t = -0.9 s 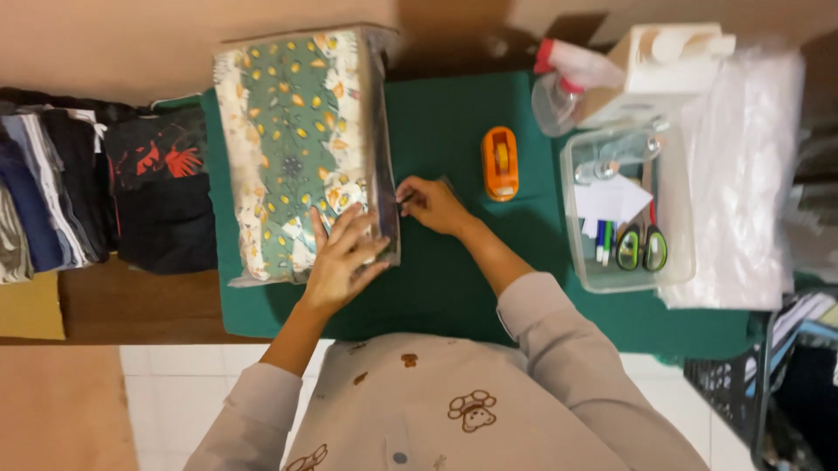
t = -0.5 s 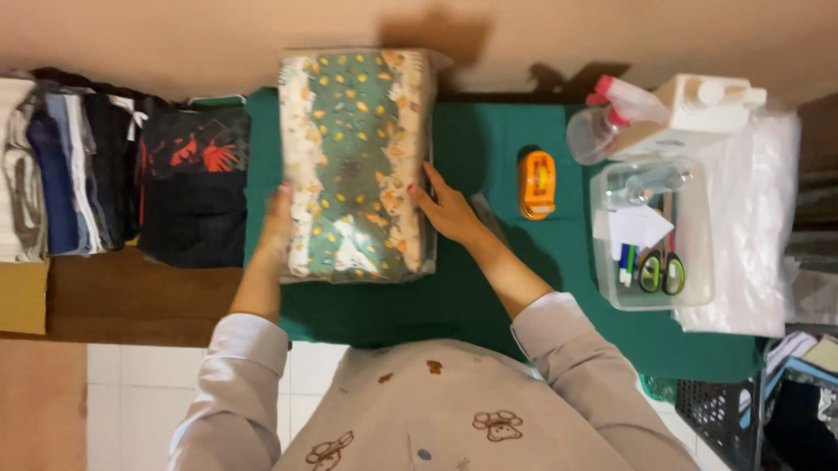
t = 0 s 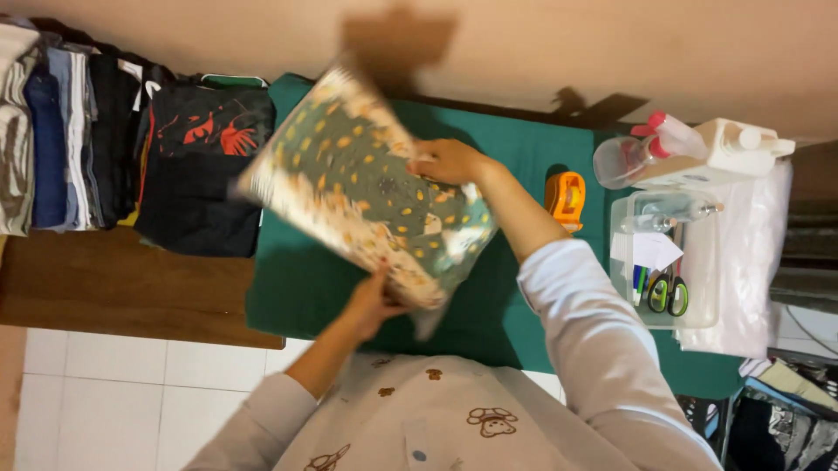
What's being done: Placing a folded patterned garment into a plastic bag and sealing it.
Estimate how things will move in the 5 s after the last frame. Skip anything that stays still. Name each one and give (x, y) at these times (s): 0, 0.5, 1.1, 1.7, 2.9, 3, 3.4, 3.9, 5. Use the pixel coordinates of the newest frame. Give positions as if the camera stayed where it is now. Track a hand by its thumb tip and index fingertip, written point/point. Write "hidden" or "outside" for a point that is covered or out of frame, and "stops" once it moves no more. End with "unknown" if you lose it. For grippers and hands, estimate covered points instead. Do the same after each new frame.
folded patterned garment in clear plastic bag: (371, 196) (371, 212) (396, 204) (399, 210) (400, 203) (400, 203) (401, 202) (400, 198) (417, 199)
left hand: (382, 260)/(398, 271) (454, 261)/(462, 257) (514, 246)/(521, 239) (508, 234)/(502, 240) (496, 242)/(499, 232) (499, 236)/(494, 233) (499, 234)/(494, 234) (496, 223)/(488, 225) (500, 233)/(502, 233)
right hand: (410, 167)/(407, 155) (371, 265)/(363, 241) (514, 258)/(526, 250) (518, 246)/(524, 250) (506, 243)/(512, 241) stops

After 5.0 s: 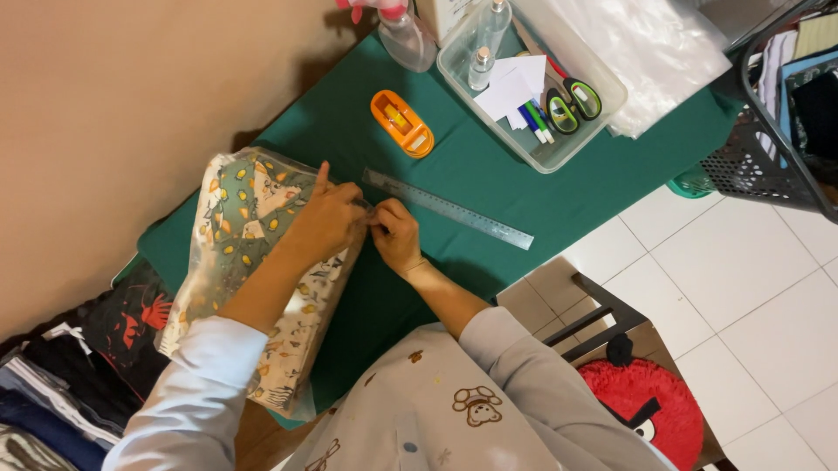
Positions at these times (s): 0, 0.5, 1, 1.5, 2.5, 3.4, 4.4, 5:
small piece of clear tape: hidden hidden hidden hidden (425, 155) (369, 219) stops
right hand: (373, 217)/(373, 218) (409, 219)/(403, 214) (421, 134)/(423, 129) (417, 134)/(421, 132) (429, 151)/(429, 155) (376, 219)/(374, 221) (367, 218)/(374, 227) (368, 218)/(375, 227)

